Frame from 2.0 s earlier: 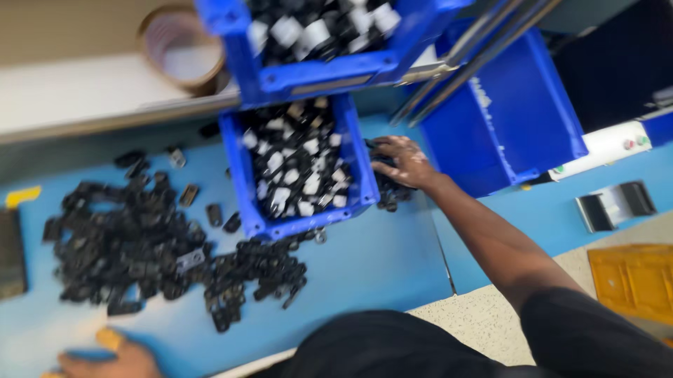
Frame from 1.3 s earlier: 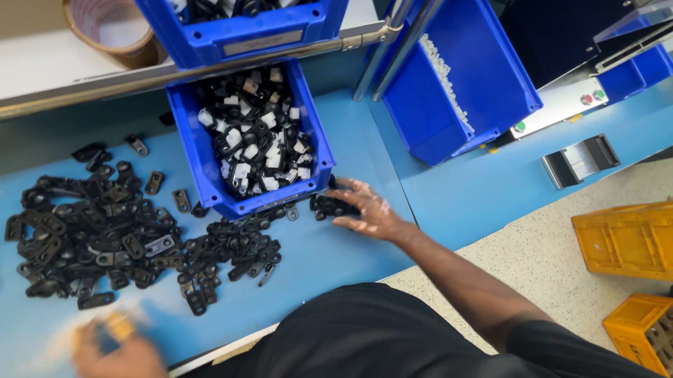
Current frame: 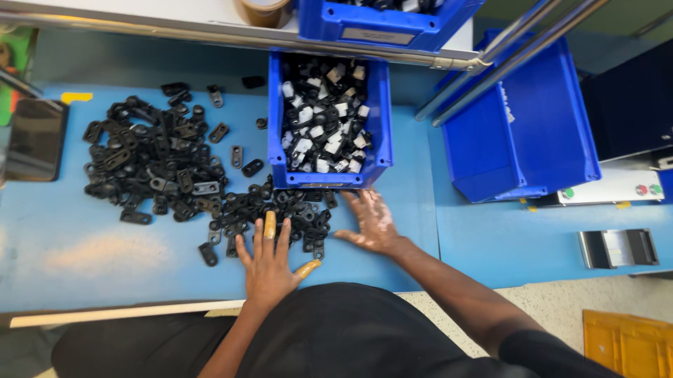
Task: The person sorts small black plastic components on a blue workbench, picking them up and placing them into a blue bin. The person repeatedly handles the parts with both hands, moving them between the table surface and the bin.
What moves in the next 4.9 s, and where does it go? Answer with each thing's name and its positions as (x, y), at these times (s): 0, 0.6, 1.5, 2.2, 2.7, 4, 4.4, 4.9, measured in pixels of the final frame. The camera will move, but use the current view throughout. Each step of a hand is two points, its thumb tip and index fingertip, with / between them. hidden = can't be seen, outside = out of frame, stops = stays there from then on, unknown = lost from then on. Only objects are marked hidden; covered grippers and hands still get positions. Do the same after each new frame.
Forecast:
small bunch of black plastic parts: (310, 215) (299, 217) (262, 201) hidden hidden hidden hidden hidden
heap of black plastic parts: (258, 215) (255, 215) (239, 209) (217, 201) (252, 196) (214, 218) stops
black plastic part: hidden hidden hidden hidden hidden (264, 248) (281, 257) (289, 268)
left hand: (317, 266)/(286, 220) (310, 263)/(275, 220) (281, 250)/(246, 221) (245, 220)/(226, 206) (256, 226)/(221, 197) (252, 272)/(243, 253) (258, 289)/(253, 269) (269, 290)/(269, 278)
right hand: (338, 230)/(353, 188) (312, 252)/(315, 205) (286, 239)/(273, 208) (235, 212)/(220, 185) (252, 220)/(248, 179) (276, 254)/(265, 237) (274, 269)/(277, 257) (300, 267)/(296, 260)

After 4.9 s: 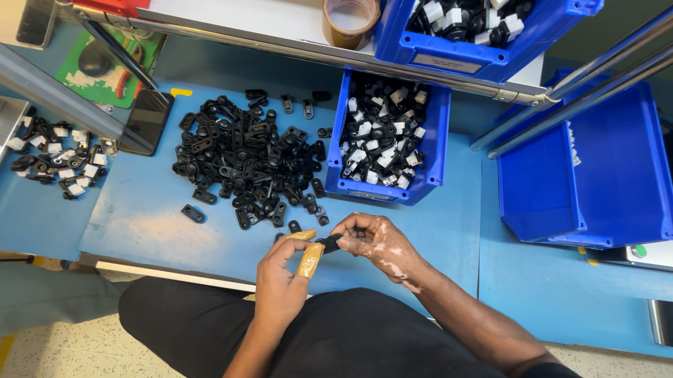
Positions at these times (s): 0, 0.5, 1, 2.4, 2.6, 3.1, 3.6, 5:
black plastic part: (330, 244) (347, 268) (332, 260) (316, 241) (298, 233) (322, 237) (311, 235) (318, 236)
left hand: (309, 260)/(311, 249) (295, 267)/(303, 250) (304, 274)/(314, 244) (307, 245)/(318, 230) (289, 238)/(298, 224) (291, 259)/(305, 216) (230, 246)/(228, 236) (232, 244)/(228, 236)
right hand: (341, 242)/(337, 237) (385, 269)/(361, 262) (337, 250)/(336, 249) (341, 244)/(338, 248) (350, 241)/(349, 245) (350, 210)/(320, 221) (340, 201)/(305, 217) (329, 214)/(308, 219)

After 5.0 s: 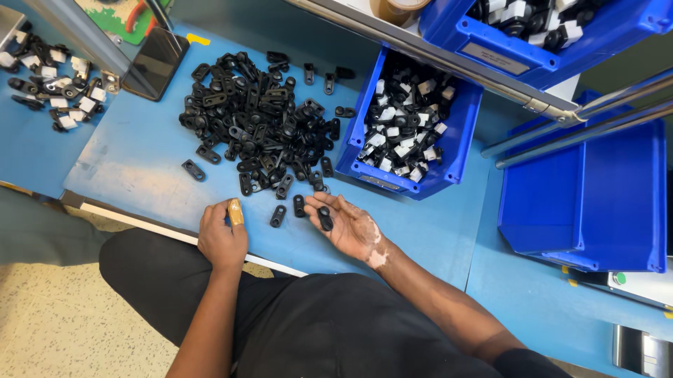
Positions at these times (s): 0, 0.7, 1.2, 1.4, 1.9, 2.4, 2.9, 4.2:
black plastic part: (325, 218) (322, 222) (298, 233) (288, 241) (254, 255) hidden hidden hidden
black plastic part: (278, 216) (278, 216) (278, 216) (278, 216) (278, 216) (287, 193) (314, 232) hidden
handful of black plastic parts: hidden hidden hidden hidden hidden (238, 245) (253, 254) (265, 278)
left hand: (235, 212)/(232, 203) (238, 220)/(237, 209) (231, 217)/(240, 211) (262, 243)/(301, 239) (245, 241)/(256, 242) (229, 238)/(239, 238) (235, 233)/(250, 232) (252, 247)/(262, 260)
right hand: (339, 199)/(316, 200) (331, 207)/(315, 205) (291, 210)/(280, 207) (293, 229)/(284, 235) (297, 209)/(283, 204) (269, 188)/(266, 199) (298, 204)/(292, 224) (323, 208)/(326, 194)

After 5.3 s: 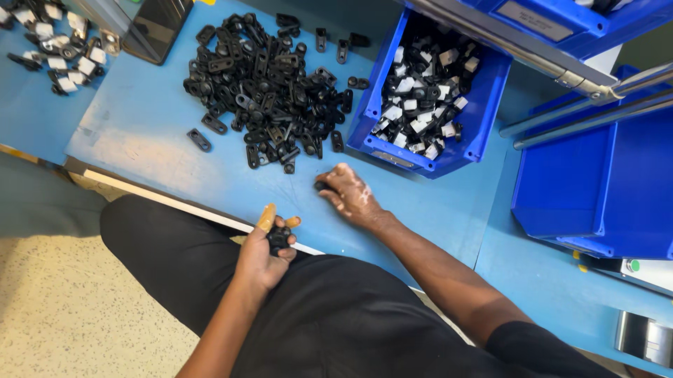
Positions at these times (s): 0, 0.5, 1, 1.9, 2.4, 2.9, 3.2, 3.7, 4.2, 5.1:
handful of black plastic parts: (279, 239) (267, 236) (269, 229) (307, 206) (324, 207) (330, 179) (330, 179) (330, 179) (330, 179) (307, 213)
left hand: (267, 209)/(277, 224) (253, 211)/(264, 223) (256, 209)/(263, 217) (298, 206)/(306, 187) (256, 200)/(270, 187) (241, 207)/(252, 200) (270, 212)/(275, 202) (263, 209)/(269, 203) (268, 218)/(270, 207) (257, 229)/(274, 225)
right hand: (316, 194)/(313, 179) (334, 180)/(321, 187) (341, 137)/(324, 138) (321, 180)/(303, 191) (316, 187)/(311, 189) (394, 181)/(386, 171) (367, 200)/(368, 190) (346, 189)/(347, 181) (351, 210)/(341, 210) (384, 179)/(369, 189)

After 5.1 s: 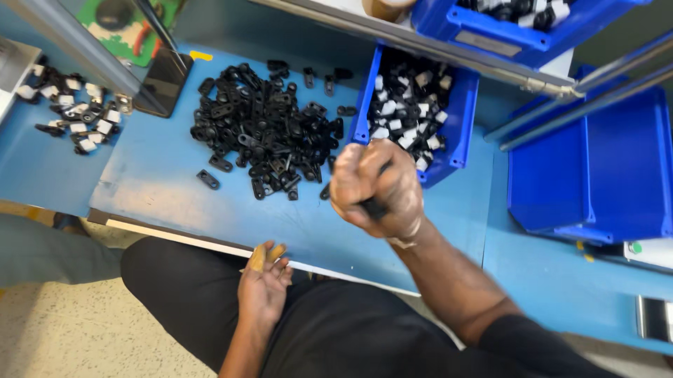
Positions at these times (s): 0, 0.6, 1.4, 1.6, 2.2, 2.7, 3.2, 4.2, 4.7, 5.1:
handful of black plastic parts: (303, 227) (291, 251) (303, 222) (309, 218) (278, 235) (270, 232) (306, 237) (292, 230) (357, 211) (387, 228)
left hand: (256, 248)/(272, 242) (277, 227)/(292, 232) (292, 205)/(299, 199) (290, 203)/(297, 197) (265, 228)/(270, 225) (258, 218)/(268, 210) (290, 211)/(315, 208) (279, 204)/(291, 203) (352, 205)/(358, 203) (370, 215)/(374, 195)
right hand: (365, 177)/(353, 188) (354, 187)/(348, 186) (316, 237)/(316, 213) (317, 230)/(314, 206) (352, 186)/(339, 185) (321, 151)/(309, 159) (311, 242)/(295, 216) (402, 170)/(365, 162) (416, 207)/(397, 206) (395, 201)/(375, 211)

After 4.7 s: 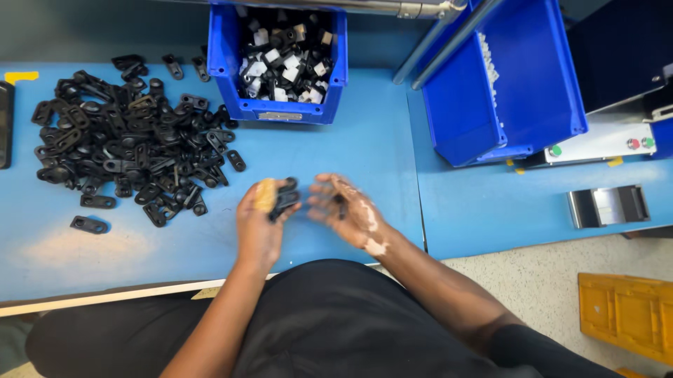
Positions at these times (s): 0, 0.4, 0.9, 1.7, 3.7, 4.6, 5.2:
handful of black plastic parts: (284, 198) (324, 204) (315, 189) (315, 189) hidden (227, 246) (291, 214)
left hand: (274, 195)/(282, 190) (291, 201)/(289, 178) (209, 224)/(209, 212) (222, 220)/(224, 211) unknown
right hand: (338, 176)/(322, 180) (322, 175)/(306, 191) (344, 154)/(336, 127) (362, 187)/(359, 180) (283, 217)/(274, 181) (250, 247)/(235, 219) (286, 195)/(273, 190)

